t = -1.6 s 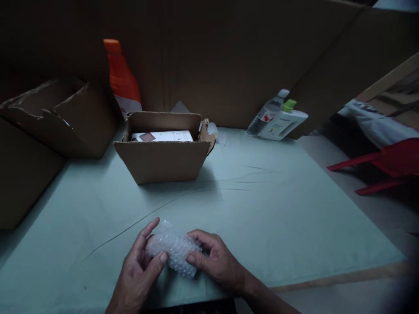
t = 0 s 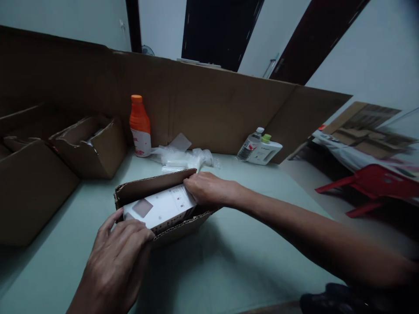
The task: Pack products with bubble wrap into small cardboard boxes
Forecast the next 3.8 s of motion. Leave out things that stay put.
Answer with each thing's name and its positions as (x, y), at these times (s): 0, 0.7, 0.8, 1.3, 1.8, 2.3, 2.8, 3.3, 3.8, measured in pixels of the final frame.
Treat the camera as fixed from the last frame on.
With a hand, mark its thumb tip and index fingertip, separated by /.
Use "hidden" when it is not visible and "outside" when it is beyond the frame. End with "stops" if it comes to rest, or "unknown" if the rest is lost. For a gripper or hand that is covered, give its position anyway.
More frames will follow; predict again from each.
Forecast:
small cardboard box with white product carton: (165, 212) (157, 216) (150, 211) (167, 204) (200, 214) (227, 200) (314, 176) (303, 167) (293, 163)
left hand: (144, 242)/(153, 239) (132, 248)/(114, 222) (134, 235)/(116, 217) (146, 229)/(129, 208) (159, 238)/(155, 221) (182, 218)/(176, 208) (214, 235)/(220, 228) (216, 233)/(223, 227) (180, 216)/(186, 208)
right hand: (195, 194)/(192, 194) (199, 224)/(195, 200) (195, 219)/(191, 200) (211, 230)/(215, 200) (229, 248)/(238, 213) (238, 233)/(256, 195) (306, 192)/(345, 190) (290, 186)/(317, 185) (209, 222)/(203, 209)

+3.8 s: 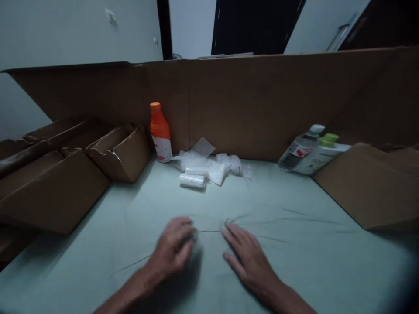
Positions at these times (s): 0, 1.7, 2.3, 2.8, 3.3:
small cardboard box with purple-white packs: (121, 154) (179, 194) hidden hidden (178, 193)
wide bubble wrap sheet: hidden hidden (227, 162) (241, 152) (292, 226)
left hand: (188, 239)/(196, 230) (158, 209)/(151, 200) unknown
right hand: (230, 251)/(223, 231) (212, 224)/(207, 207) (226, 160)/(227, 159) (250, 148)/(249, 155) (304, 215)/(296, 225)

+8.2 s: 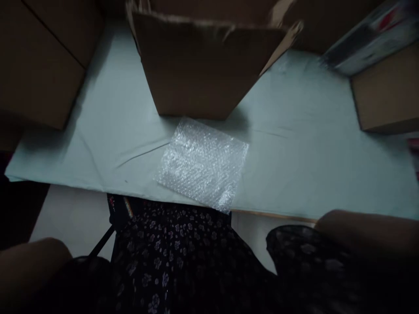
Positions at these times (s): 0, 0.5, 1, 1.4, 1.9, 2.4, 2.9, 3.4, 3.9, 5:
wide bubble wrap sheet: (204, 164) (204, 164) (204, 164) (200, 168) (200, 170) (197, 163) (203, 176) (193, 176) (190, 159) (200, 160)

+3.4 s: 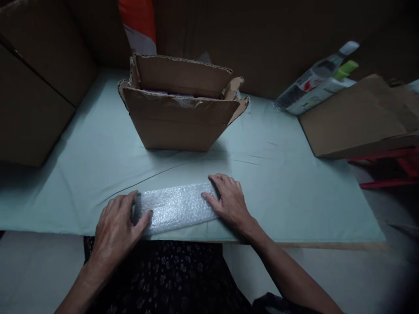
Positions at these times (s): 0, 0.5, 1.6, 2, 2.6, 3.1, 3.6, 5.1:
small cardboard box with purple-white packs: (181, 106) (181, 106) (181, 106) (181, 106) (181, 106) (181, 106) (181, 106) (215, 136)
wide bubble wrap sheet: (177, 207) (173, 191) (182, 191) (183, 202) (183, 89) (190, 89) (189, 83) (189, 83)
left hand: (148, 209)/(140, 197) (140, 188)/(133, 177) (152, 192)/(147, 189) (145, 198)/(154, 196) (147, 41)/(136, 75) unknown
right hand: (203, 191)/(206, 182) (205, 182)/(206, 168) (207, 183)/(208, 177) (214, 196)/(202, 191) (227, 87)/(214, 90) (221, 78)/(230, 89) (265, 82)/(256, 86) (239, 178)/(264, 132)

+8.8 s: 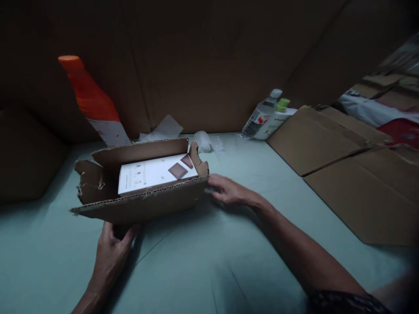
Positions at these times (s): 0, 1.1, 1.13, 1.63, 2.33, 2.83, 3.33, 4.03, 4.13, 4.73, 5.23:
long bubble wrap strip: hidden outside outside (177, 271) (168, 255) (165, 278) outside (161, 273) (160, 275) (152, 305) (153, 301)
left hand: (136, 220)/(124, 213) (189, 296)/(184, 250) (184, 293)/(185, 250) (108, 282)/(117, 267) (109, 293)/(103, 257) (108, 309)/(109, 270) outside outside outside/(146, 313) outside outside
right hand: (208, 188)/(196, 178) (180, 298)/(189, 287) (176, 307)/(185, 294) (198, 232)/(200, 233) (220, 232)/(214, 213) (223, 234)/(220, 232) (170, 266)/(150, 247) (172, 289)/(167, 262) (171, 312)/(168, 279) outside outside

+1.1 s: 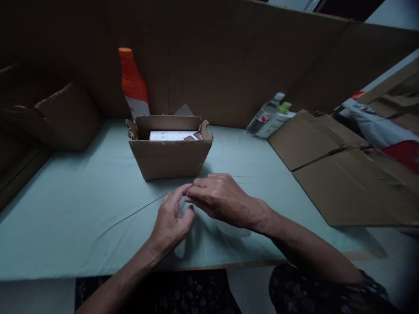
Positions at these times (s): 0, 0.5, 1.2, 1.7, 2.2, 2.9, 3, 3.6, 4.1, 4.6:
long bubble wrap strip: (206, 229) (183, 207) (175, 204) (173, 212) (157, 236) (170, 208) (171, 209) (164, 223) (165, 220) (164, 227)
left hand: (189, 208)/(192, 187) (140, 200)/(142, 199) (134, 216)/(130, 195) (135, 221)/(134, 203) (118, 276)/(129, 259) (143, 243)/(160, 229) (147, 237)/(159, 228) (152, 248)/(158, 238) (153, 240)/(159, 230) (154, 241)/(157, 229)
right hand: (188, 196)/(191, 200) (200, 188)/(202, 190) (216, 196)/(214, 184) (219, 193)/(217, 192) (179, 201)/(169, 183) (177, 220)/(175, 204) (176, 228)/(176, 210) (175, 260)/(173, 247) (174, 246)/(170, 235) (174, 239)/(169, 231)

